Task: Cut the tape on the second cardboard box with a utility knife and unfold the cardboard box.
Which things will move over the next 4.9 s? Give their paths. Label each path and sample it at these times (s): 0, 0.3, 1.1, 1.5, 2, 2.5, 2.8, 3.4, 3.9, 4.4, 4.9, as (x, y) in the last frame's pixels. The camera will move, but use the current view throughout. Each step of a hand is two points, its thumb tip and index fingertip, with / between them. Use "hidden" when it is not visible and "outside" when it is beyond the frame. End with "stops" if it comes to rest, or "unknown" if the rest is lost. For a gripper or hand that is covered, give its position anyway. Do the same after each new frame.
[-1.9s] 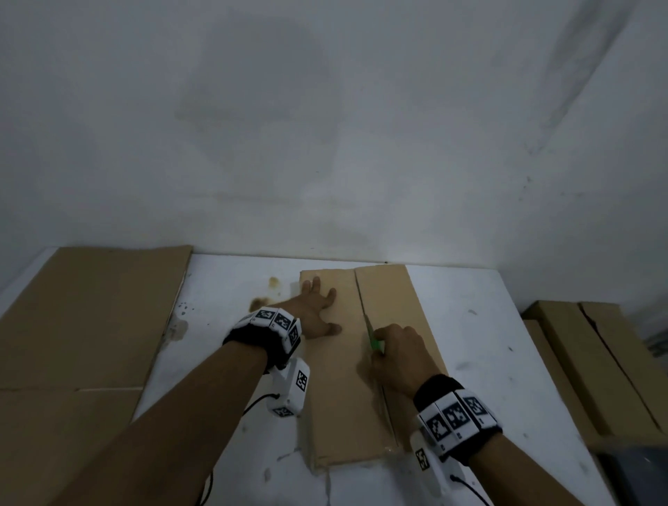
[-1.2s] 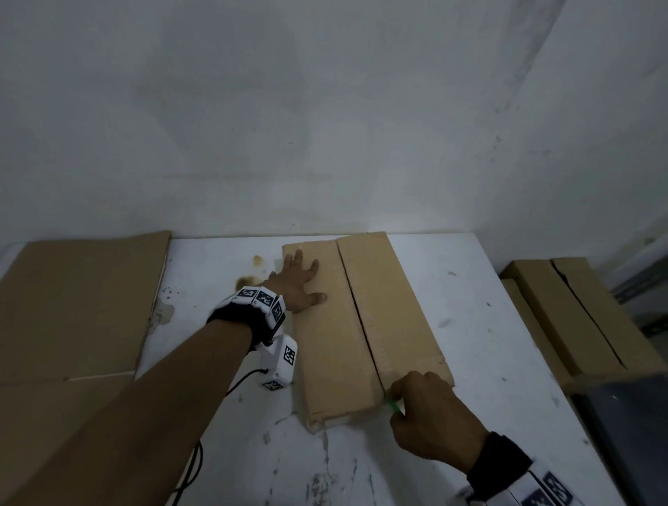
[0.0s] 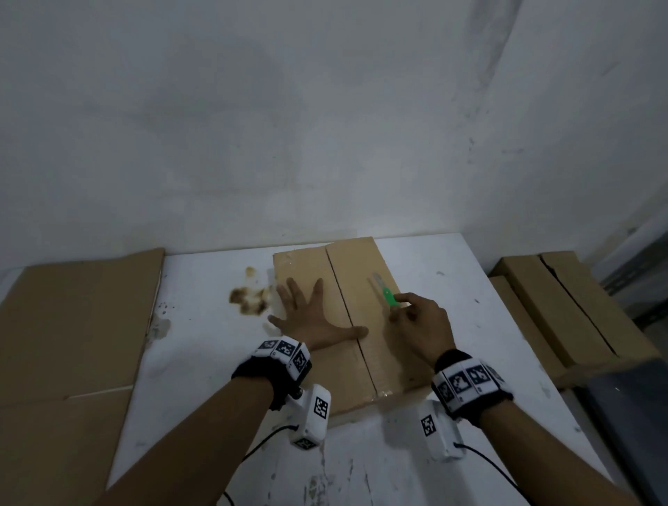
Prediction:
brown cardboard box: (350, 323) (346, 323) (318, 351) (316, 352) (318, 355) (330, 358) (332, 358) (334, 355) stops
green utility knife: (389, 297) (387, 293) (361, 327) (362, 310) (329, 281) (328, 326) (335, 375) (353, 430) (365, 331) (344, 293) (347, 286)
left hand: (365, 333)/(317, 281) (349, 335)/(308, 278) (319, 329)/(289, 280) (317, 303)/(281, 260) (299, 280)/(266, 260) (301, 284)/(263, 267) (301, 283)/(260, 268) (286, 286)/(261, 271) (311, 304)/(282, 273) (325, 333)/(302, 290) (325, 335)/(302, 291)
right hand: (396, 305)/(394, 299) (394, 302)/(390, 303) (370, 337)/(366, 342) (372, 320)/(367, 324) (329, 286)/(335, 290) (324, 333)/(334, 334) (326, 386)/(346, 385) (351, 431)/(379, 448) (371, 334)/(377, 352) (323, 340)/(355, 303) (321, 334)/(354, 300)

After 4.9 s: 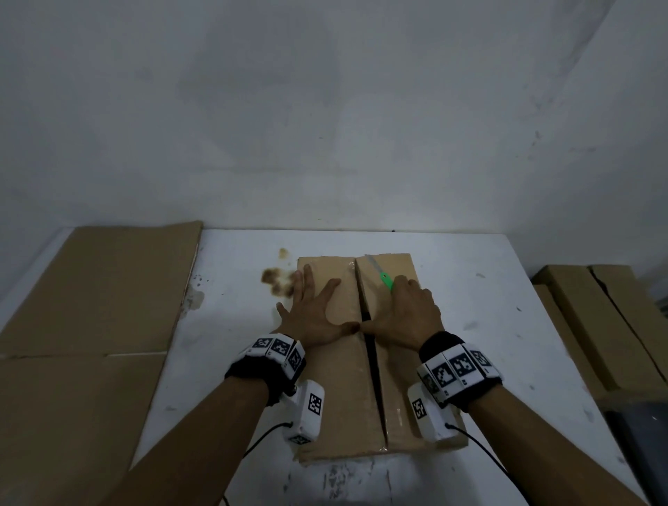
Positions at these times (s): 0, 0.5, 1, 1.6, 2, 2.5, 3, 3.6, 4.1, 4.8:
brown cardboard box: (371, 349) (370, 350) (370, 347) (335, 361) (341, 365) (352, 369) (354, 365) (349, 358) (348, 355) (354, 362)
green utility knife: (386, 280) (383, 284) (402, 284) (394, 302) (403, 267) (409, 274) (411, 276) (417, 268) (412, 258) (416, 271)
left hand: (358, 326)/(336, 279) (361, 324)/(337, 278) (367, 299)/(331, 264) (356, 270)/(341, 262) (355, 273)/(355, 272) (364, 272)/(367, 279) (381, 284)/(376, 274) (377, 292)/(372, 262) (373, 252)/(356, 261) (371, 267)/(380, 269)
right hand: (355, 326)/(391, 295) (357, 329)/(390, 298) (371, 306)/(404, 297) (383, 308)/(401, 326) (404, 273)/(408, 281) (418, 271)/(409, 278) (422, 271)/(411, 276) (424, 265)/(414, 270) (419, 252)/(407, 259) (428, 266)/(412, 270)

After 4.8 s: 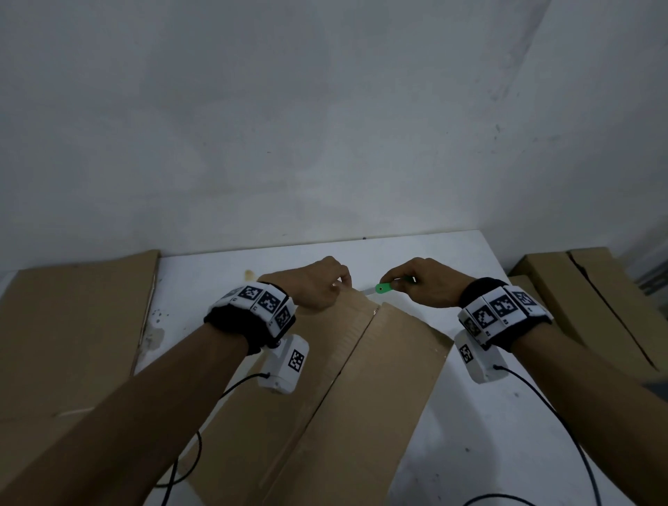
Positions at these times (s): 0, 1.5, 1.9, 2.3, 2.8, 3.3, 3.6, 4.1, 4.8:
brown cardboard box: (325, 394) (290, 370) (282, 375) (272, 392) (278, 399) (287, 399) (279, 400) stops
green utility knife: (383, 287) (395, 350) (415, 345) (403, 337) (408, 366) (399, 352) (401, 350) (401, 366) (420, 414)
left hand: (334, 288)/(346, 287) (370, 296)/(363, 284) (384, 316)/(350, 300) (374, 320)/(352, 298) (379, 337)/(357, 308) (371, 336)/(359, 314) (369, 325)/(356, 305) (387, 325)/(356, 310) (377, 321)/(357, 304)
right hand: (395, 281)/(379, 286) (396, 355)/(399, 353) (422, 353)/(425, 349) (406, 342)/(405, 347) (415, 370)/(408, 373) (409, 354)/(401, 360) (411, 351)/(399, 354) (413, 370)/(399, 371) (428, 418)/(421, 424)

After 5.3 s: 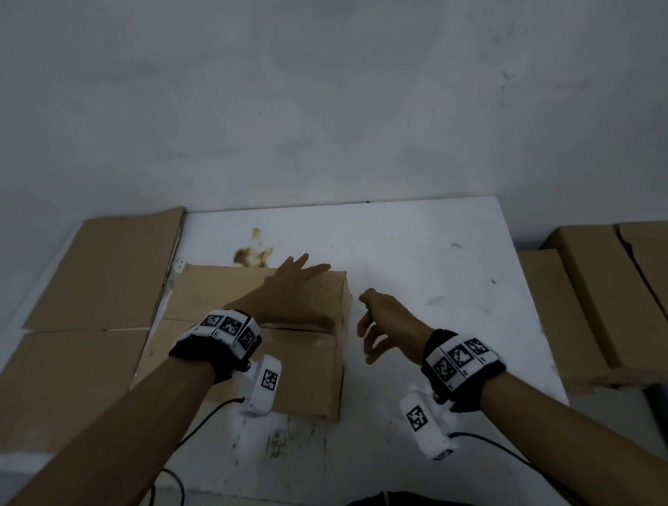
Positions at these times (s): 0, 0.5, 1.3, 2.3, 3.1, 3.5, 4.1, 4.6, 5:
brown cardboard box: (250, 336) (238, 337) (237, 323) (241, 329) (243, 334) (254, 308) (248, 311) (255, 306) (272, 298)
green utility knife: (364, 329) (355, 291) (356, 286) (350, 330) (353, 355) (371, 299) (313, 306) (291, 332) (317, 302)
left hand: (332, 327)/(325, 267) (316, 370)/(316, 283) (304, 281)/(312, 264) (313, 396)/(315, 314) (314, 400)/(315, 313) (354, 328)/(338, 268) (220, 317)/(188, 296) (227, 321)/(175, 274) (229, 319)/(199, 310)
right hand: (354, 300)/(354, 313) (326, 314)/(330, 313) (330, 314)/(345, 300) (348, 330)/(360, 344) (358, 357)/(365, 366) (373, 301)/(368, 315) (305, 296)/(313, 320) (287, 332)/(289, 336) (316, 300)/(315, 301)

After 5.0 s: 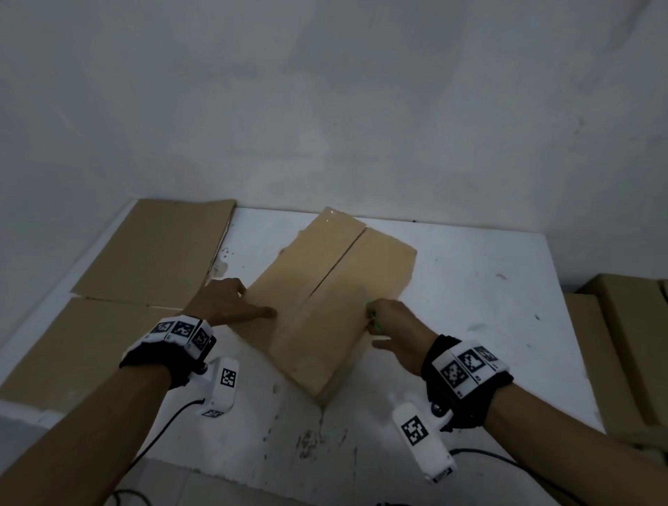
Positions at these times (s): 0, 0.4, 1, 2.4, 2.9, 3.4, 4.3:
brown cardboard box: (325, 299) (382, 293) (379, 283) (384, 284) stops
green utility knife: (371, 310) (454, 278) (472, 288) (465, 347) (451, 351) (431, 347) (453, 340)
left hand: (281, 313)/(248, 301) (355, 350)/(328, 351) (393, 352)/(389, 287) (401, 337)/(390, 281) (401, 335)/(383, 285) (403, 331)/(385, 281) (413, 332)/(388, 313)
right hand: (370, 307)/(368, 309) (458, 285)/(451, 298) (472, 291)/(471, 300) (461, 350)/(477, 366) (448, 353)/(456, 375) (431, 348)/(430, 364) (451, 340)/(458, 352)

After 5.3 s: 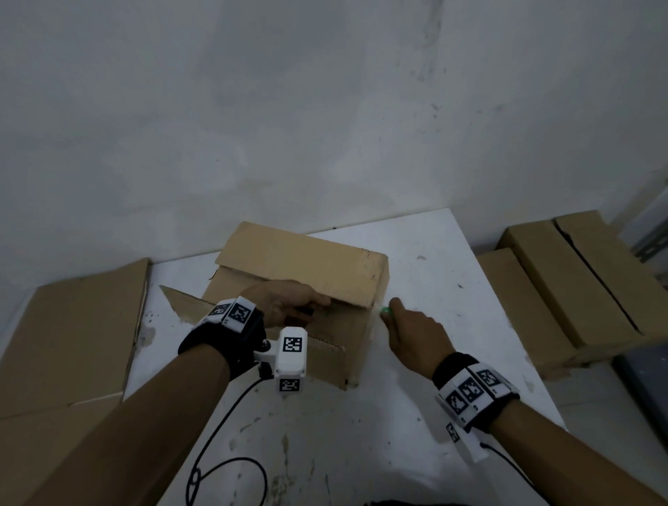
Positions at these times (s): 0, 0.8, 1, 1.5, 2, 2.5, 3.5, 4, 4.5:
brown cardboard box: (292, 305) (299, 302) (300, 302) (305, 297) (303, 294) (284, 299) (288, 309) (278, 341) (283, 343)
green utility knife: (385, 311) (422, 304) (424, 312) (434, 325) (436, 334) (436, 340) (436, 355) stops
left hand: (331, 303)/(326, 300) (282, 272)/(299, 237) (287, 271)/(299, 238) (303, 260)/(298, 223) (308, 262)/(301, 215) (298, 287)/(281, 238) (274, 368)/(254, 338) (251, 357)/(235, 345) (256, 350)/(210, 312)
right hand: (384, 314)/(393, 318) (421, 309)/(428, 322) (428, 316)/(434, 327) (438, 331)/(442, 336) (436, 335)/(439, 336) (350, 271)/(352, 263) (354, 245)/(362, 236) (339, 256)/(337, 233) (301, 268)/(315, 255)

